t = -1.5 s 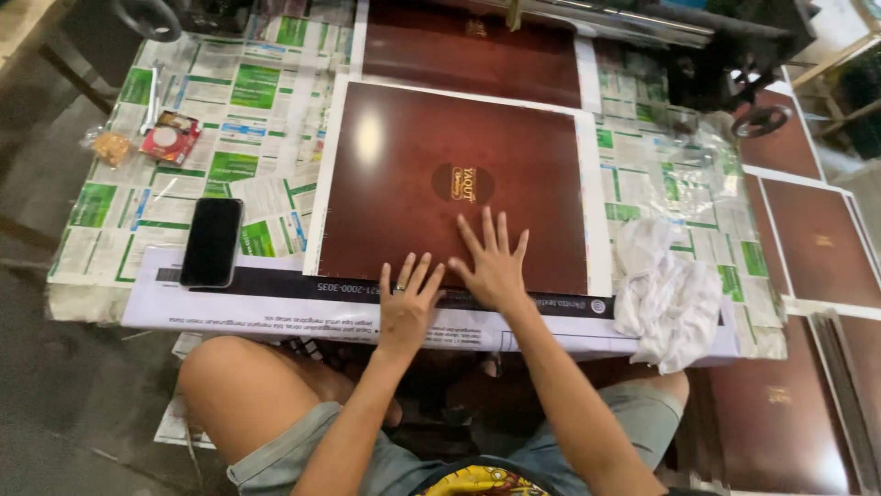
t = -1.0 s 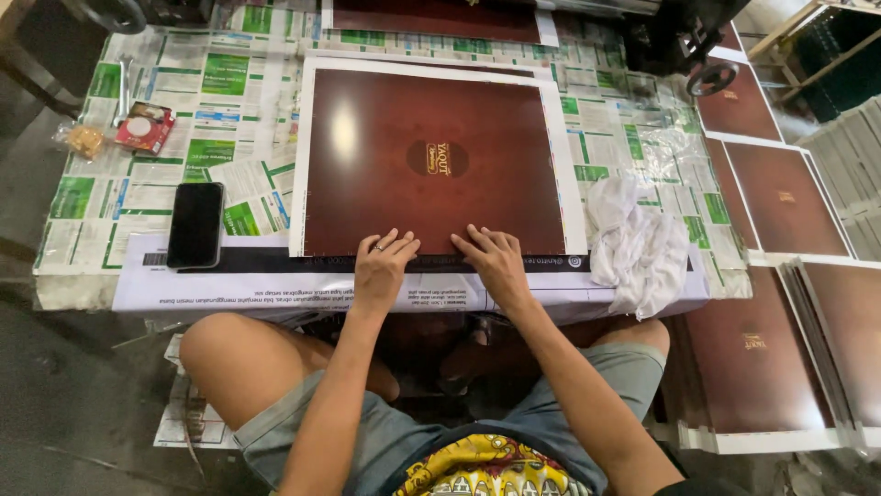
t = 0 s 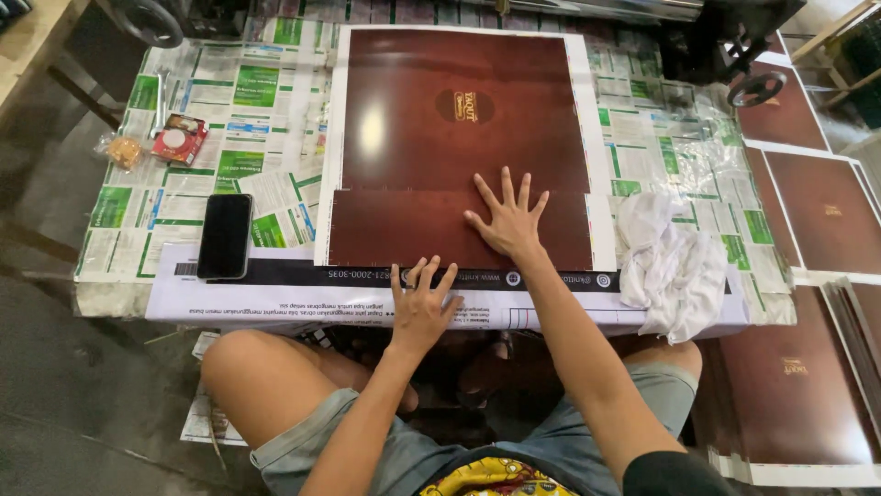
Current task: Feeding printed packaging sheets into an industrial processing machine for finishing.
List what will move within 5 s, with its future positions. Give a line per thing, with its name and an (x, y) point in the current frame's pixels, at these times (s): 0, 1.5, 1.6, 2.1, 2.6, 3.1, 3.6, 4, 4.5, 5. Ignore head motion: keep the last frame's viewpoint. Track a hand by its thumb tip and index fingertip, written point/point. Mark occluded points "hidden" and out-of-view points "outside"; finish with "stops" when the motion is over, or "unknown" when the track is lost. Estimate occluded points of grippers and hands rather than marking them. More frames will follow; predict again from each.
maroon printed sheet with gold logo: (464, 107) (473, 24) (473, 24) (473, 24) hidden hidden hidden hidden hidden hidden
maroon printed sheet with gold logo: (461, 227) (461, 227) (461, 227) (475, 166) (473, 155) (469, 87) (463, 51) (471, 36) (471, 36) hidden
maroon printed sheet with gold logo: hidden hidden hidden hidden hidden (465, 174) (465, 174) (465, 174) (475, 158) (465, 116)
left hand: (461, 299)/(453, 267) (432, 271)/(435, 237) (426, 261)/(432, 231) (450, 290)/(462, 270) (452, 290)/(446, 252) (388, 241)/(364, 198) (400, 256)/(370, 210) (405, 261)/(388, 226) (376, 244)/(340, 201) (357, 246)/(320, 214)
right hand: (464, 215)/(477, 177) (448, 254)/(459, 212) (457, 279)/(464, 236) (512, 238)/(500, 217) (474, 271)/(488, 231) (460, 195)/(480, 157) (461, 153)/(478, 119) (450, 172)/(470, 134) (486, 229)/(469, 207) (462, 246)/(479, 205)

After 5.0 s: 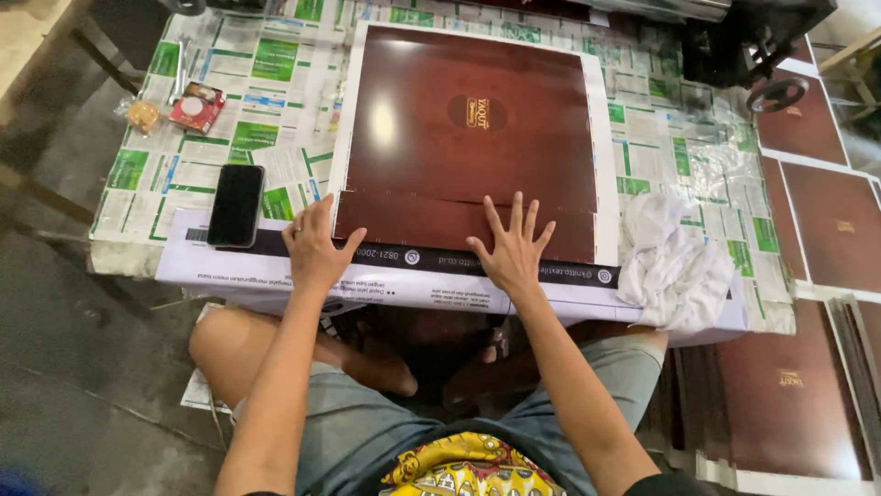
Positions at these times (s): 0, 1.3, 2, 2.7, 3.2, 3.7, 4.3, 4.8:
maroon printed sheet with gold logo: (476, 113) (483, 31) (491, 22) hidden hidden hidden hidden hidden
maroon printed sheet with gold logo: (467, 225) (467, 225) (482, 155) (488, 106) (485, 46) (467, 35) (466, 22) (466, 22)
maroon printed sheet with gold logo: hidden hidden hidden (473, 175) (473, 175) (473, 175) (470, 148) (481, 125)
left hand: (364, 235)/(330, 202) (379, 256)/(345, 209) (363, 241)/(308, 193) (373, 243)/(330, 200) (373, 244)/(338, 210) (379, 255)/(338, 211) (379, 243)/(329, 200) (342, 216)/(306, 186)
right hand: (468, 243)/(487, 203) (477, 133)/(499, 100) (471, 249)/(462, 216) (472, 224)/(487, 187) (473, 163)/(489, 128) (479, 138)/(495, 105) (480, 251)/(473, 214) (489, 235)/(492, 208)

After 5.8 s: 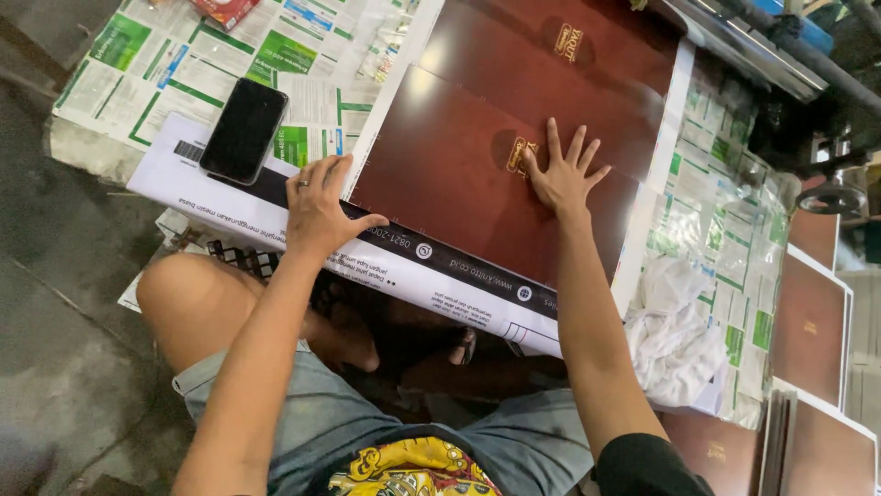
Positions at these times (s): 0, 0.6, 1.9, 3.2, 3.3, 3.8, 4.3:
maroon printed sheet with gold logo: (567, 44) (585, 8) hidden hidden hidden hidden hidden
maroon printed sheet with gold logo: (516, 165) (516, 165) (545, 123) (590, 14) (590, 14) (590, 14) hidden
maroon printed sheet with gold logo: hidden hidden (519, 164) (519, 164) (519, 164) (525, 173) (549, 150)
left hand: (389, 225)/(347, 160) (385, 231)/(345, 166) (375, 217)/(339, 173) (384, 230)/(346, 172) (383, 228)/(345, 172) (363, 215)/(321, 147) (366, 211)/(339, 171)
right hand: (523, 153)/(552, 122) (522, 138)/(557, 105) (498, 239)/(525, 207) (509, 164)/(545, 128) (479, 220)/(513, 174) (494, 274)/(492, 242) (472, 277)/(511, 240)

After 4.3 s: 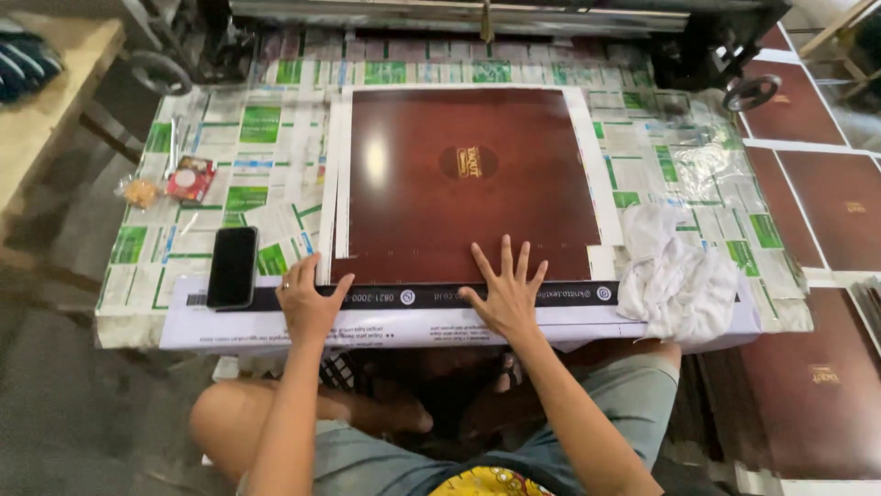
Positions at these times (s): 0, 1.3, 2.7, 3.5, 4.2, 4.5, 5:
maroon printed sheet with gold logo: (468, 163) (449, 63) hidden hidden hidden hidden hidden
maroon printed sheet with gold logo: (461, 269) (461, 269) (459, 157) (447, 80) (449, 75) (449, 75) hidden
left hand: (349, 277)/(315, 255) (356, 283)/(316, 256) (350, 281)/(322, 258) (352, 285)/(323, 262) (366, 293)/(319, 260) (362, 288)/(316, 260) (345, 278)/(310, 256)
right hand: (458, 291)/(475, 245) (440, 169)/(459, 131) (463, 261)/(475, 221) (456, 173)/(469, 138) (453, 292)/(459, 242) (479, 287)/(464, 259) (471, 294)/(474, 259)

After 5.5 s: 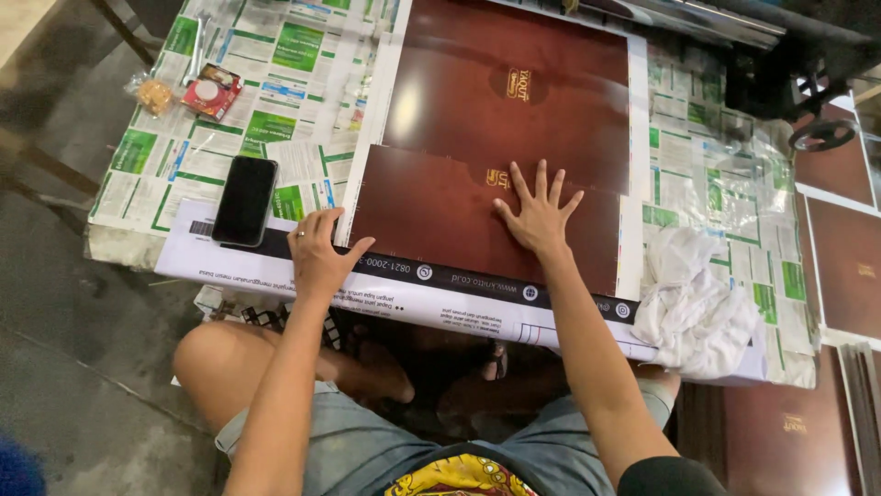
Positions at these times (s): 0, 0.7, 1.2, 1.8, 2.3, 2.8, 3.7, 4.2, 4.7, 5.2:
maroon printed sheet with gold logo: (518, 85) (516, 34) (527, 16) (527, 16) hidden hidden hidden hidden hidden hidden
maroon printed sheet with gold logo: (489, 214) (489, 214) (489, 214) (508, 191) (511, 159) (525, 71) (529, 24) (529, 24) hidden hidden
maroon printed sheet with gold logo: hidden hidden hidden hidden hidden (489, 201) (489, 201) (491, 190) (497, 180) (521, 135)
left hand: (371, 241)/(339, 212) (383, 264)/(339, 213) (384, 258)/(341, 209) (362, 240)/(316, 187) (374, 241)/(342, 210) (377, 243)/(343, 211) (393, 265)/(347, 206) (393, 254)/(353, 207) (377, 240)/(334, 203) (367, 249)/(336, 214)
right hand: (495, 205)/(514, 166) (492, 151)/(515, 114) (465, 242)/(486, 193) (504, 256)/(500, 227) (480, 272)/(499, 232) (494, 180)/(513, 142) (479, 191)/(502, 150) (493, 271)/(493, 230) (504, 257)/(507, 232) (481, 242)/(500, 203)

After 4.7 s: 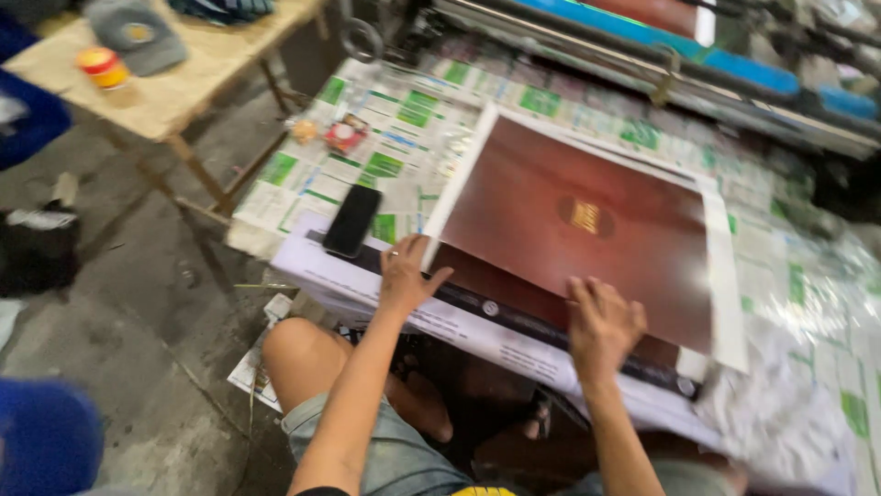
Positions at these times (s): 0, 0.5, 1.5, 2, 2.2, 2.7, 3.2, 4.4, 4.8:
maroon printed sheet with gold logo: (585, 216) (605, 188) (612, 104) (615, 102) (615, 102) hidden hidden hidden hidden
maroon printed sheet with gold logo: (530, 299) (530, 299) (530, 299) (570, 234) (571, 234) (583, 218) (595, 184) (613, 120) (613, 120)
maroon printed sheet with gold logo: hidden hidden hidden hidden hidden hidden (550, 283) (550, 283) (571, 221)
left hand: (452, 269)/(421, 232) (442, 276)/(421, 241) (442, 279)/(420, 246) (442, 270)/(424, 243) (443, 263)/(426, 242) (434, 256)/(415, 229) (440, 276)/(427, 244) stops
right hand: (569, 303)/(575, 280) (546, 288)/(569, 256) (557, 204)/(584, 177) (543, 338)/(562, 290) (557, 332)/(563, 292) (559, 323)/(572, 295) (556, 286)/(580, 253) (548, 240)/(575, 209) (555, 314)/(564, 280)

